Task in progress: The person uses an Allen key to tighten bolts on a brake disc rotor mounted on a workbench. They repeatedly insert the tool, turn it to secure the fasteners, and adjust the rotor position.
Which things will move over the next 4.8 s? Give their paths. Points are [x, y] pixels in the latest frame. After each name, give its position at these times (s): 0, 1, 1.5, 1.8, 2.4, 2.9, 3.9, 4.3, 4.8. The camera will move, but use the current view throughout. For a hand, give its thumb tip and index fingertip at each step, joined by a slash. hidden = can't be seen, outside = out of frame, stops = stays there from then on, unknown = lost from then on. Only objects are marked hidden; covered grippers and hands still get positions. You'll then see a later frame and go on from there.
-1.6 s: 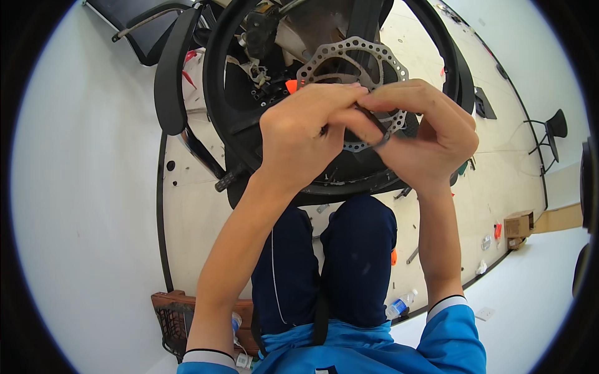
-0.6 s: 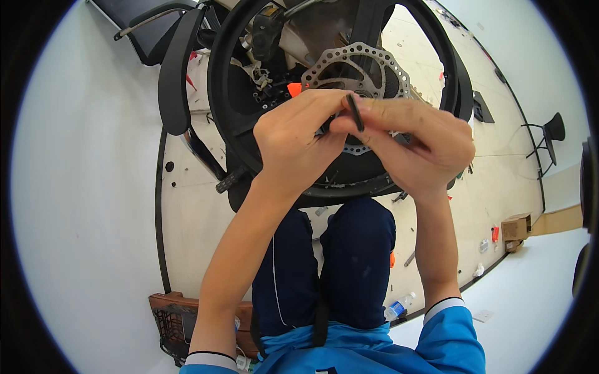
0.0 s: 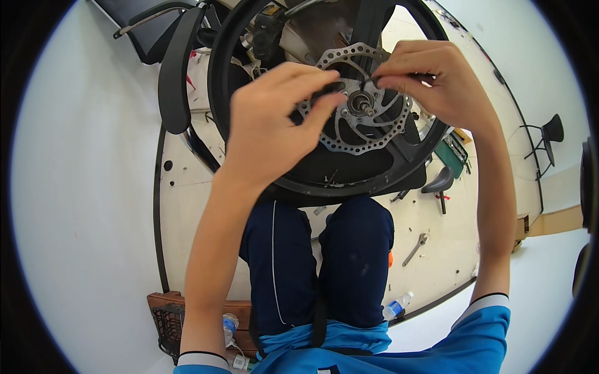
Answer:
black Allen key: [382, 78] [373, 86] [373, 91] [353, 77] [382, 95] [376, 90] [423, 115] [420, 217] [417, 229]
left hand: [334, 96]/[335, 75] [344, 100]/[346, 92] [342, 99]/[344, 90] [342, 99]/[337, 93] [342, 102]/[342, 96] [327, 136]/[330, 126] [327, 169]/[329, 164] [336, 173]/[324, 169] [341, 179]/[328, 175]
right hand: [384, 81]/[380, 73] [388, 81]/[388, 71] [392, 94]/[396, 84] [377, 69]/[371, 58] [389, 97]/[415, 91] [382, 98]/[396, 85] [415, 113]/[436, 132] [420, 212]/[435, 217] [419, 224]/[429, 229]

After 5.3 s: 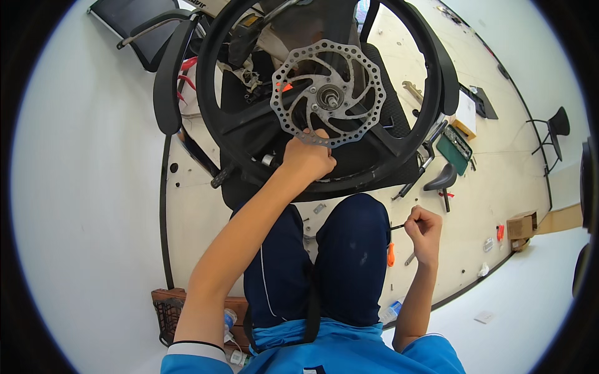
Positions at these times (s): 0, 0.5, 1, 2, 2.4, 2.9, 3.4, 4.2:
black Allen key: [400, 226] [388, 205] [385, 216] [382, 224] [377, 226] [370, 227] [415, 157] [390, 129]
small silver rotor bolt: hidden [334, 129] [339, 131] [342, 113] [339, 121] [331, 115] [332, 114] hidden
left hand: [329, 162]/[322, 156] [327, 133]/[326, 124] [332, 134]/[333, 125] [330, 124]/[338, 114] [328, 124]/[333, 118] [326, 119]/[324, 114] [323, 120]/[328, 109] [328, 123]/[334, 108]
right hand: [402, 222]/[409, 229] [391, 200]/[395, 210] [388, 209]/[392, 218] [382, 220]/[388, 226] [379, 221]/[386, 226] [372, 220]/[379, 225] [409, 173]/[398, 170] [375, 127]/[371, 119]

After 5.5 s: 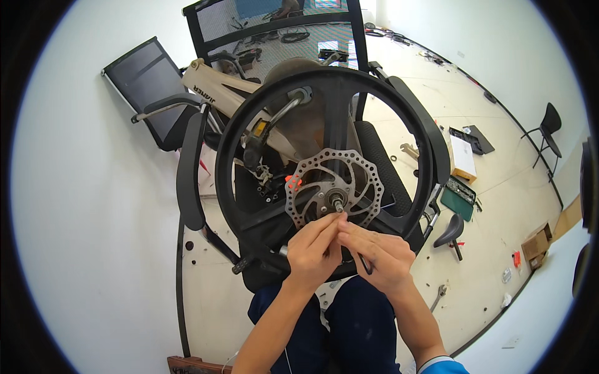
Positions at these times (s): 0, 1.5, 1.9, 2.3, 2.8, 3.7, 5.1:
black Allen key: [361, 259] [360, 258] [355, 266] [376, 247] [356, 213] [352, 225] [370, 226]
right hand: [348, 243]/[343, 235] [349, 247]/[348, 236] [346, 245]/[347, 237] [358, 242]/[369, 230] [368, 217]/[368, 208] [359, 229]/[365, 223] [383, 237]/[380, 237]

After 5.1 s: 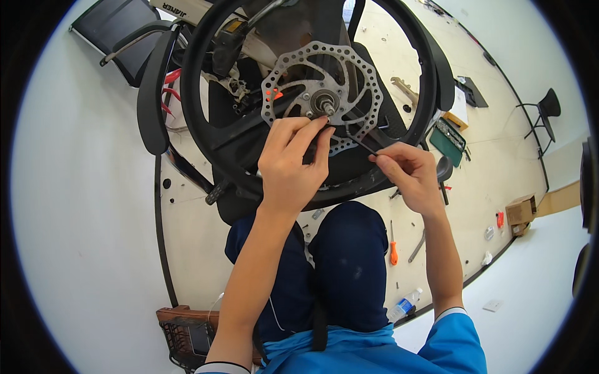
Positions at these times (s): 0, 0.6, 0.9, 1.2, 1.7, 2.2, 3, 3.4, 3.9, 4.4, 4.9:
black Allen key: [361, 144] [341, 148] [337, 147] [335, 149] [370, 104] [344, 155] [373, 95] [350, 158] [336, 160] [366, 118] [358, 149]
left hand: [324, 130]/[323, 119] [320, 129]/[325, 118] [320, 131]/[326, 118] [318, 130]/[328, 117] [322, 127]/[326, 119] [323, 127]/[328, 118] [330, 128]/[333, 122] [320, 130]/[327, 119] [318, 129]/[327, 120] [321, 127]/[324, 122] [315, 139]/[314, 127]
right hand: [377, 157]/[373, 157] [351, 164]/[345, 173] [345, 163]/[335, 175] [340, 163]/[334, 180] [404, 87]/[408, 86] [350, 188]/[355, 175] [408, 63]/[395, 61] [376, 195]/[374, 190] [344, 193]/[340, 190] [404, 115]/[402, 114] [382, 158]/[386, 148]

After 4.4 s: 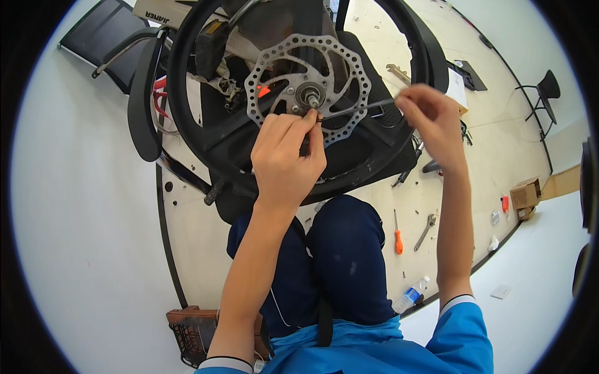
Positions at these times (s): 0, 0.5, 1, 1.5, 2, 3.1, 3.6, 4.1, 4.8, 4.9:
black Allen key: [358, 108] [350, 141] [361, 122] [374, 119] [362, 163] [357, 160] [358, 144] [346, 144] [365, 148] [360, 150]
left hand: [312, 121]/[314, 115] [304, 134]/[301, 122] [298, 135]/[299, 116] [290, 135]/[291, 120] [333, 131]/[348, 116] [339, 138]/[328, 132] [332, 134]/[336, 120] [319, 132]/[337, 114] [335, 132]/[339, 122] [333, 133]/[336, 124]
right hand: [397, 103]/[395, 102] [377, 148]/[380, 138] [325, 122]/[327, 112] [331, 119]/[329, 109] [334, 130]/[325, 114] [324, 131]/[323, 114] [336, 127]/[327, 113] [332, 122]/[330, 106] [336, 126]/[330, 111] [342, 133]/[338, 116]

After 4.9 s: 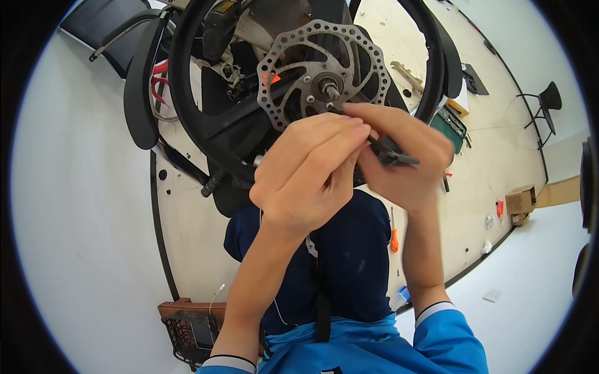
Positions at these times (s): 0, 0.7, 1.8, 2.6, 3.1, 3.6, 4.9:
black Allen key: [382, 149] [379, 154] [362, 135] [369, 122] [352, 127] [345, 128] [403, 176]
left hand: [352, 128]/[361, 120] [343, 132]/[357, 129] [336, 115]/[340, 122] [341, 109]/[349, 117] [304, 104]/[299, 108] [295, 57]/[292, 68] [337, 173]/[333, 173]
right hand: [360, 128]/[358, 110] [374, 163]/[400, 180] [376, 152]/[375, 142] [389, 134]/[387, 128] [371, 145]/[376, 152] [346, 153]/[351, 179] [403, 188]/[400, 216]

